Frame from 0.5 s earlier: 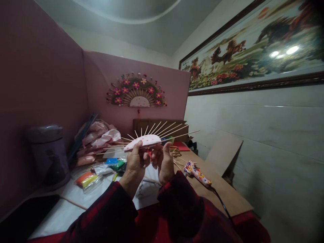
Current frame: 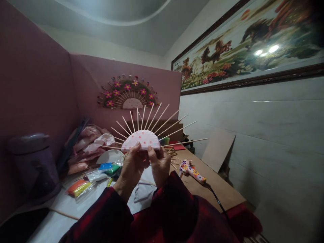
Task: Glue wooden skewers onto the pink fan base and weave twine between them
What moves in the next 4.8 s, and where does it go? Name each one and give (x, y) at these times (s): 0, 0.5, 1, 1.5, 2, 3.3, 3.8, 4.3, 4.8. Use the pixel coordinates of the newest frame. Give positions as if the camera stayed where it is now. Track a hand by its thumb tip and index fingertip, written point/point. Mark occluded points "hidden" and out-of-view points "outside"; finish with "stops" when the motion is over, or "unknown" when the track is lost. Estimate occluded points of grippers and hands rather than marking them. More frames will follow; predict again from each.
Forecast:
pink fan base with wooden skewers: (141, 141) (140, 140) (134, 137) (137, 140) (142, 142) stops
floral hot glue gun: (190, 170) (190, 170) (190, 168) (193, 154) (176, 160) (171, 171) (172, 172) stops
left hand: (141, 144)/(145, 144) (137, 142)/(136, 147) (136, 139)/(136, 136) (134, 140)/(136, 137) (138, 144)/(142, 139) (141, 146)/(147, 138) stops
right hand: (149, 147)/(147, 147) (167, 152)/(162, 152) (190, 173)/(189, 168) (192, 162)/(192, 156) (171, 170)/(174, 192) (161, 180)/(157, 178) unknown

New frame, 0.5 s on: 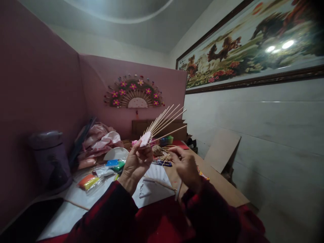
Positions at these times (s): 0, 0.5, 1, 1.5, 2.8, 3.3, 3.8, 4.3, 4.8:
floral hot glue gun: (202, 175) (194, 168) (197, 154) (182, 160) (177, 170) stops
left hand: (144, 141)/(143, 146) (142, 138)/(142, 135) (140, 139)/(143, 136) (145, 143)/(148, 138) (147, 144)/(152, 137) stops
right hand: (172, 152)/(167, 152) (193, 172)/(193, 168) (196, 162)/(197, 156) (177, 169)/(179, 189) (167, 178)/(163, 176) unknown

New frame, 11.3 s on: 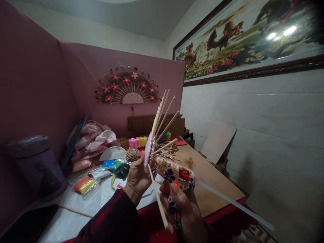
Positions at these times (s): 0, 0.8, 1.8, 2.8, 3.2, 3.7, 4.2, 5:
pink fan base with wooden skewers: (148, 150) (144, 147) (142, 145) (142, 145) (146, 146) (162, 137) (157, 144) (155, 145)
floral hot glue gun: (175, 175) (170, 175) (197, 158) (190, 173) stops
left hand: (149, 154)/(151, 150) (145, 152)/(149, 151) (144, 153)/(143, 153) (143, 148)/(145, 149) (150, 152)/(151, 152) (161, 154)/(161, 154) (159, 156)/(154, 152) (159, 156)/(155, 152)
right hand: (172, 181)/(161, 188) (168, 182)/(156, 188) (189, 162)/(184, 166) (156, 166)/(153, 160) (148, 154)/(147, 155) (165, 146)/(163, 139) (160, 153)/(158, 145) (160, 151)/(156, 141)

